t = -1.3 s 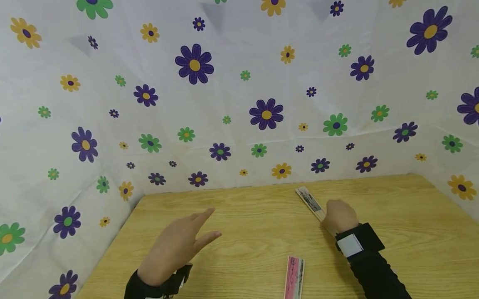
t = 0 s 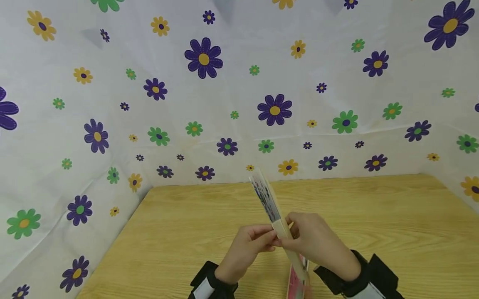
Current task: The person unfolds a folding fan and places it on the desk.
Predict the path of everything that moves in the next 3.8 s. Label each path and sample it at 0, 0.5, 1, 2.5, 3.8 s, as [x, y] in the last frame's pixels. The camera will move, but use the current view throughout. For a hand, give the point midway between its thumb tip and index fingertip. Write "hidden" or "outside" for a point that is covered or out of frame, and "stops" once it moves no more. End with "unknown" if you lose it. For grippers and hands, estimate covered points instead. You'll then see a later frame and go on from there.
white floral folding fan with pink tassel: [278, 223] [284, 228] [284, 227] [285, 221] [292, 218]
left hand: [269, 225] [275, 232] stops
right hand: [270, 233] [279, 237] [283, 234] [289, 227] [301, 230]

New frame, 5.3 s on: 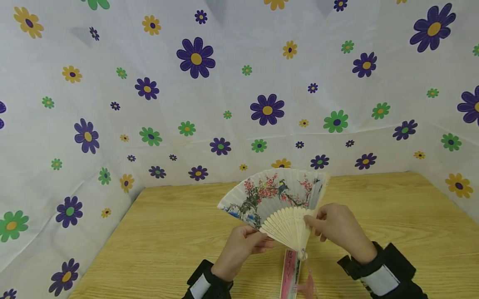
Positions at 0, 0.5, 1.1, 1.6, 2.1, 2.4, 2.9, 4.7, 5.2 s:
white floral folding fan with pink tassel: [284, 208] [284, 208] [285, 206] [288, 205] [289, 201] [290, 202] [292, 201] hidden [370, 213]
left hand: [259, 229] [258, 228] [258, 227] [260, 226] [256, 224] [256, 225] [255, 223] [314, 217] [245, 222]
right hand: [298, 222] [299, 221] [300, 219] [304, 219] [305, 218] [308, 220] [309, 222] unknown

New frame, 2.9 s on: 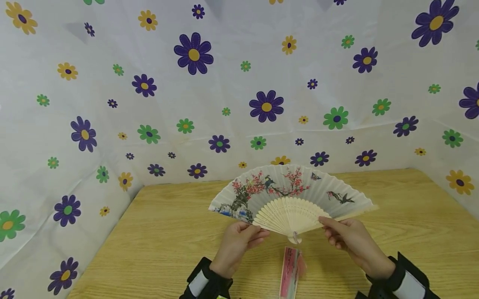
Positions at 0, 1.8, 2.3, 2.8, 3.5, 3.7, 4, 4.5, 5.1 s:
white floral folding fan with pink tassel: [291, 199] hidden [371, 210] stops
pink folding fan: [289, 279] [289, 279] [289, 276] [288, 263] [288, 240] [284, 228] [296, 241] [297, 240] [296, 236]
left hand: [254, 221] [314, 215] [244, 220] [246, 245] [272, 251] [274, 242] [279, 252] [277, 251] [276, 248]

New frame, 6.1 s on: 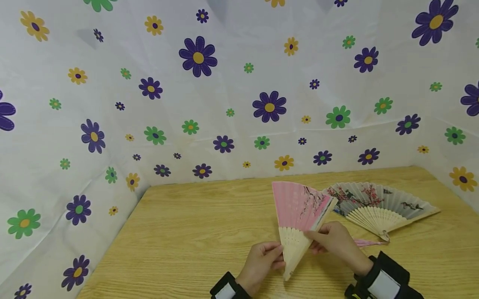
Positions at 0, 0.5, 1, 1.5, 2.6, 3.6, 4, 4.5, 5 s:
pink folding fan: [297, 228] [295, 224] [293, 219] [291, 218] [286, 210] [280, 205] [277, 203] [271, 201] hidden
left hand: [275, 242] [272, 240] [270, 237] [269, 238] [261, 231] [255, 226] [252, 225] [245, 223] unknown
right hand: [295, 233] [300, 230] [303, 228] [305, 225] [304, 220] [301, 220] [300, 220] [291, 220] unknown

